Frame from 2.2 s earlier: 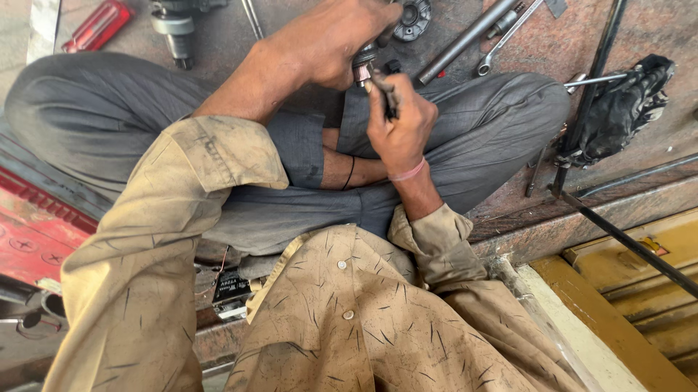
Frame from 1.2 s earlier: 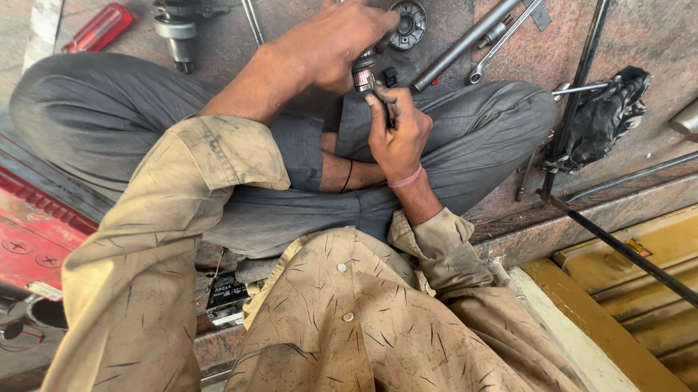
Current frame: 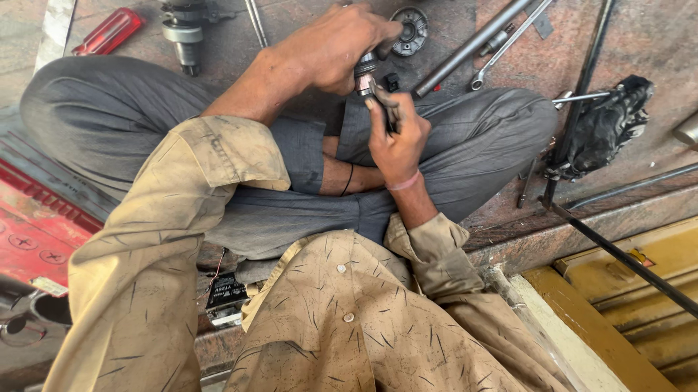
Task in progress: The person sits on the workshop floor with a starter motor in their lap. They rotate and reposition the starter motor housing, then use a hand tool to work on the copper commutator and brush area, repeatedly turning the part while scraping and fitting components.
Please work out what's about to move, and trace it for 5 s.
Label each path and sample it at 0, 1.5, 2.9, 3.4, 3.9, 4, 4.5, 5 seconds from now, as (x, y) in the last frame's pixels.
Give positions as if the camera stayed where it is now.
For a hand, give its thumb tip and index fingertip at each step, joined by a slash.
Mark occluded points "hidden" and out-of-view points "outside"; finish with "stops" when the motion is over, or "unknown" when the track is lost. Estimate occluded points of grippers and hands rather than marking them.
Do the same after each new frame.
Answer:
starter motor armature with copper commutator: (365, 62) (360, 84) (364, 72) (363, 71) (361, 67) (361, 67) (357, 62) (355, 56)
small scraper blade with dark handle: (385, 111) (392, 126) (392, 111) (384, 108) (388, 104) (383, 107) (374, 100) (375, 92)
left hand: (362, 72)/(376, 51) (363, 86)/(395, 51) (361, 83)/(394, 47) (360, 80)/(386, 49) (358, 82)/(379, 55) (360, 82)/(379, 55) (348, 72)/(373, 47) (347, 67)/(382, 32)
right hand: (371, 98)/(378, 96) (377, 119)/(388, 115) (377, 105)/(384, 106) (370, 93)/(377, 92) (374, 102)/(383, 103) (371, 96)/(378, 96) (365, 94)/(373, 93) (364, 90)/(373, 88)

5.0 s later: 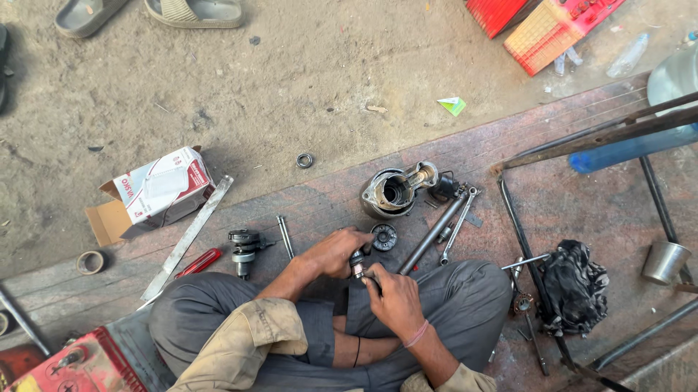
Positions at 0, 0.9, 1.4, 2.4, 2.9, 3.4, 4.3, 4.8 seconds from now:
starter motor armature with copper commutator: (356, 257) (354, 253) (352, 258) (357, 259) (369, 260) (377, 261) (382, 256) (384, 258)
small scraper blade with dark handle: (373, 280) (371, 276) (372, 285) (384, 289) stops
left hand: (350, 265)/(372, 240) (354, 265)/(367, 243) (342, 274)/(362, 251) (342, 269)/(371, 249) (361, 276)/(382, 245) (371, 279)/(393, 244) (377, 276)/(397, 242) (382, 279)/(390, 243)
right hand: (364, 279)/(371, 277) (363, 272)/(368, 268) (363, 280)/(368, 272) (368, 286)/(379, 277) (382, 288)/(385, 283) (381, 290)/(383, 284) (383, 288)/(385, 284) (377, 279)/(380, 276)

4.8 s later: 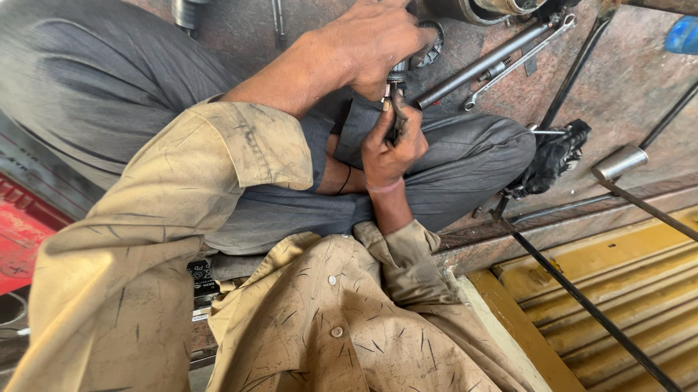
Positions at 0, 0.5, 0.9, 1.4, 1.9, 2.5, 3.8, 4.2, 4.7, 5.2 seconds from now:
left hand: (383, 94)/(414, 48) (378, 92)/(413, 46) (379, 93)/(419, 40) (377, 86)/(417, 42) (372, 87)/(410, 44) (375, 86)/(418, 35) (382, 90)/(417, 39) (380, 85)/(415, 39) (386, 89)/(428, 30) (379, 85)/(422, 33)
right hand: (390, 98)/(394, 96) (392, 105)/(397, 100) (391, 107)/(396, 101) (391, 107)/(395, 101) (391, 107)/(394, 104) (391, 106)/(395, 98) (391, 103)/(395, 94) (392, 112)/(395, 105) stops

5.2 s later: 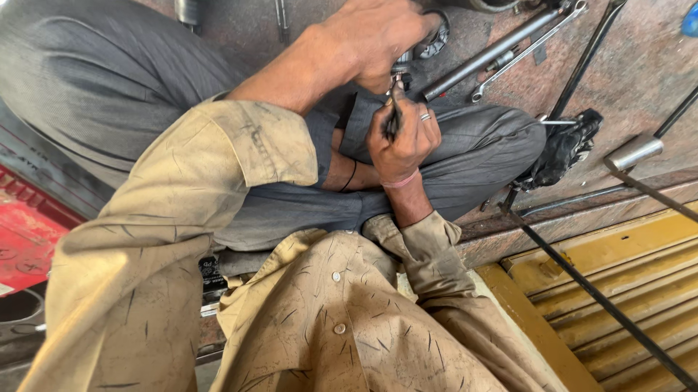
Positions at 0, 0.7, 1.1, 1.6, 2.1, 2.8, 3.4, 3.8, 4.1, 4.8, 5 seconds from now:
small scraper blade with dark handle: (394, 111) (403, 110) (401, 115) (396, 111) (394, 109) (395, 113) (398, 109) (406, 121) (405, 116) (406, 112) (397, 115)
left hand: (383, 78)/(427, 23) (379, 81)/(424, 19) (377, 77)/(423, 19) (384, 82)/(424, 18) (383, 86)/(419, 21) (383, 82)/(424, 17) (382, 78)/(420, 22) (374, 74)/(421, 16) (374, 76)/(417, 24) stops

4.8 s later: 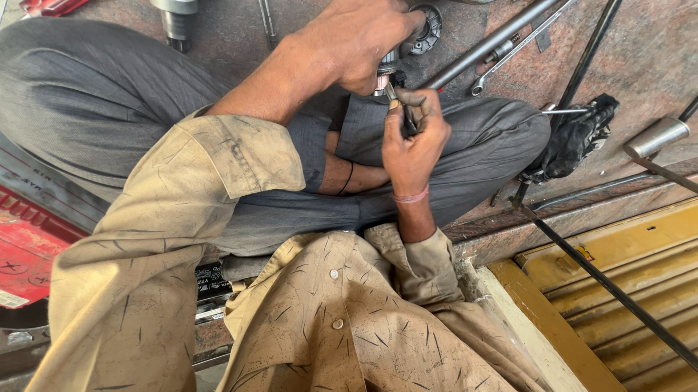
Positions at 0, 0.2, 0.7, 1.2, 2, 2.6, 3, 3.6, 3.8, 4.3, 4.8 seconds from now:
small scraper blade with dark handle: (402, 110) (394, 114) (395, 109) (392, 105) (402, 104) (393, 103) (398, 108) (394, 103) (391, 99) (399, 101) (401, 99)
left hand: (369, 83)/(407, 22) (371, 85)/(410, 21) (375, 79)/(409, 16) (374, 77)/(413, 8) (376, 79)/(412, 14) (378, 79)/(411, 13) (379, 78)/(406, 15) (382, 84)/(403, 25) (389, 82)/(408, 21) (385, 83)/(402, 26) (381, 77)/(407, 24)
right hand: (396, 102)/(400, 100) (390, 102)/(393, 100) (389, 100)/(393, 100) (388, 80)/(392, 77) (393, 95)/(399, 96) (386, 81)/(389, 79) (389, 97)/(394, 91) (388, 92)/(390, 90) (387, 87)/(391, 86) (391, 92)/(396, 89) (394, 82)/(397, 83)

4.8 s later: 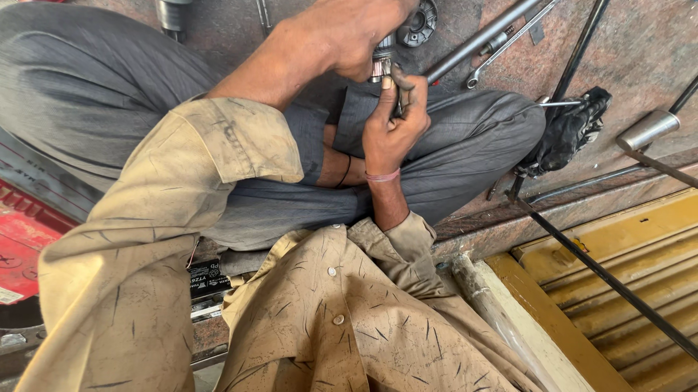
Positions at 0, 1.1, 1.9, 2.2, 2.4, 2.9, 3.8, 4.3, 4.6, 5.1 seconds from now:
starter motor armature with copper commutator: (383, 47) (384, 47) (381, 45) (381, 44) (382, 47) (385, 53) (388, 60) (387, 58) stops
small scraper blade with dark handle: (397, 91) (402, 99) (395, 90) (402, 100) (407, 100) (401, 103) (404, 106) (400, 105) (396, 97) (393, 104)
right hand: (391, 75)/(393, 75) (391, 85)/(395, 84) (388, 73)/(392, 70) (393, 89)/(395, 78) (405, 93)/(407, 83) (395, 93)/(399, 91) (398, 95)/(401, 94) (392, 93)/(394, 90) (389, 85)/(390, 82) (386, 89)/(389, 87)

